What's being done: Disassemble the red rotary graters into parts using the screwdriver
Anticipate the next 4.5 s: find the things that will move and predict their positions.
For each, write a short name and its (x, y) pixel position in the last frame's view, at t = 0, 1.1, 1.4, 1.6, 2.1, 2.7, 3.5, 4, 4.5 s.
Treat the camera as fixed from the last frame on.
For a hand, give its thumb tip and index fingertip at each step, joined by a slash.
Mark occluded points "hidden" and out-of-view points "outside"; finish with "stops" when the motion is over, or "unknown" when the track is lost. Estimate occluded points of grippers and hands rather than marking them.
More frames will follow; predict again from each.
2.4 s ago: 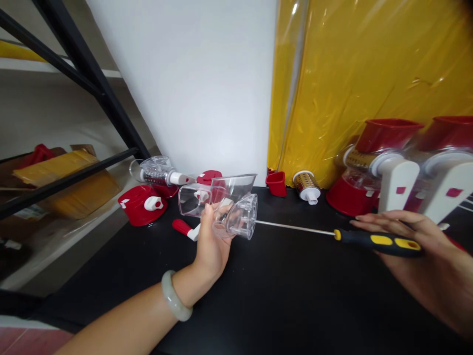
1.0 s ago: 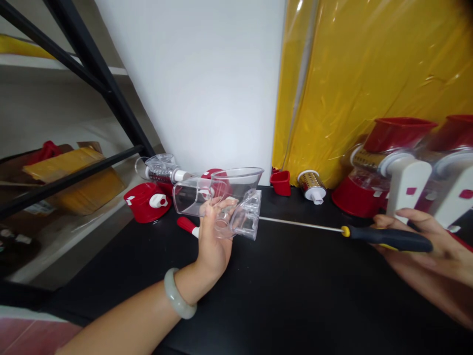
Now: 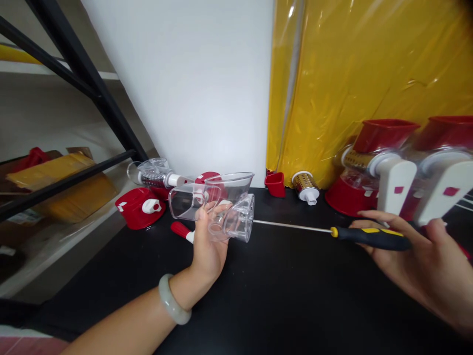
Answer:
black and yellow screwdriver: (333, 232) (330, 234) (330, 236) (330, 238) (329, 236) (329, 227) (327, 221) (325, 238) (328, 233)
clear plastic grater housing: (215, 202) (212, 199) (212, 200) (212, 200) (211, 200) (220, 201) (232, 186) (238, 198) (235, 199)
left hand: (201, 206)/(214, 204) (196, 206)/(211, 202) (197, 206)/(210, 203) (197, 205)/(210, 203) (196, 207)/(208, 203) (211, 206)/(213, 200) (224, 183)/(236, 181) (235, 194)/(242, 190) (253, 205)/(240, 196)
right hand: (416, 219)/(364, 222) (383, 221)/(359, 225) unknown

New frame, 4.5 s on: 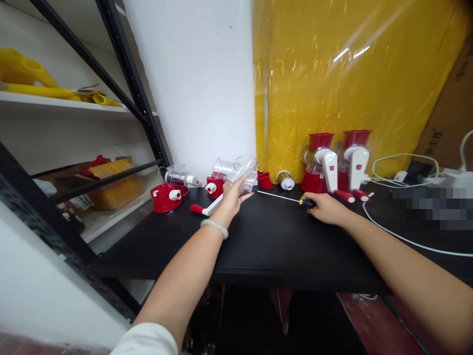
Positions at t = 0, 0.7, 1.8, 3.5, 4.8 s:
black and yellow screwdriver: (299, 201) (299, 200) (297, 190) hidden (297, 188)
right hand: (312, 211)/(302, 205) (309, 209)/(301, 205) (327, 172)/(316, 186) unknown

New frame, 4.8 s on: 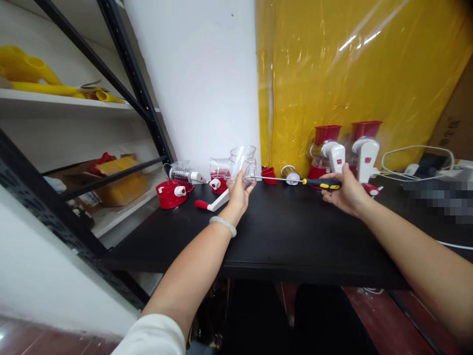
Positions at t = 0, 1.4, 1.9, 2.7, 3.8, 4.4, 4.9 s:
right hand: (333, 168)/(327, 176) (337, 175)/(333, 168) (329, 179)/(328, 173) (323, 173)/(322, 181) (322, 176)/(325, 177) (326, 178)/(329, 170) (329, 169)/(331, 174)

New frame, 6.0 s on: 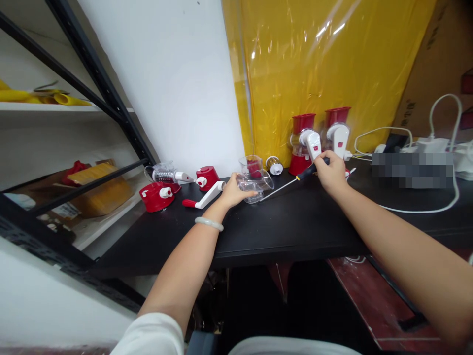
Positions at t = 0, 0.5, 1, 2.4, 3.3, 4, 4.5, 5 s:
black and yellow screwdriver: (296, 178) (297, 179) (297, 176) (303, 166) (289, 169) (292, 168) (292, 174) (297, 175)
clear plastic grater housing: (253, 179) (253, 179) (247, 177) (236, 172) (233, 170) (233, 169) (231, 171) (233, 173)
small clear plastic base plate: (254, 198) (254, 198) (253, 194) (240, 176) (240, 174) (241, 172) (248, 190) (251, 193)
left hand: (256, 194)/(244, 178) (256, 191)/(243, 176) (254, 183)/(241, 176) (228, 164)/(237, 169) (227, 165)/(234, 165) (227, 163)/(235, 165) (230, 163)/(230, 170) (236, 164)/(232, 173)
right hand: (316, 160)/(317, 163) (316, 160)/(317, 163) (319, 159)/(318, 161) (331, 151)/(329, 154) (314, 156)/(318, 158) (315, 153)/(318, 159) (313, 159)/(316, 160) (317, 159)/(320, 161)

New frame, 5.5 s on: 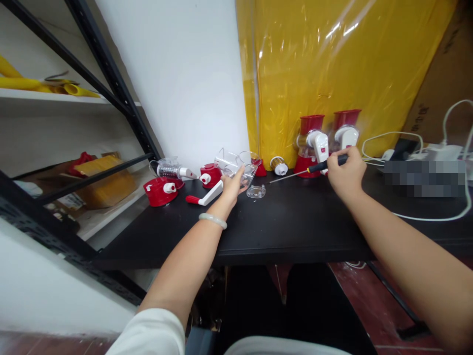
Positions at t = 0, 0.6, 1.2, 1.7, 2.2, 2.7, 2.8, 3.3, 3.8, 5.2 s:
black and yellow screwdriver: (307, 172) (296, 179) hidden hidden hidden hidden hidden hidden hidden hidden
clear plastic grater housing: (236, 168) (235, 164) (234, 160) (227, 158) (230, 149) (233, 160) (231, 159) (231, 165) stops
small clear plastic base plate: (256, 192) (256, 192) (256, 192) (259, 191) (265, 177) stops
right hand: (332, 156)/(334, 158) (308, 177)/(317, 174) (266, 191)/(268, 183) (258, 186)/(259, 182) (266, 174)/(267, 171) stops

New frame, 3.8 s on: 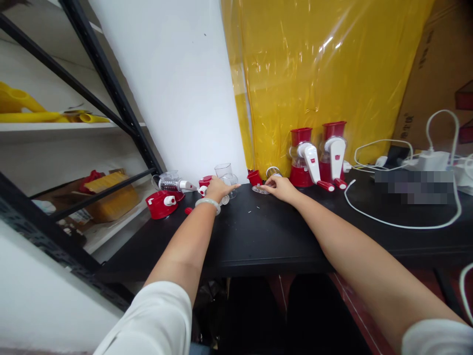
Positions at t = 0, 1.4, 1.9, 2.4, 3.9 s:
small clear plastic base plate: (261, 189) (261, 190) (256, 194) (251, 197) (277, 174)
white crank handle with red grip: (189, 211) (205, 209) (200, 212) (202, 222) (213, 217)
left hand: (232, 185)/(218, 180) (203, 216)/(203, 209) (203, 217)/(203, 211) (233, 210)/(233, 191) (214, 209)/(217, 209)
right hand: (262, 187)/(263, 184) (262, 188)/(263, 185) (259, 189)/(259, 186) (253, 197)/(257, 190) (275, 168)/(276, 167)

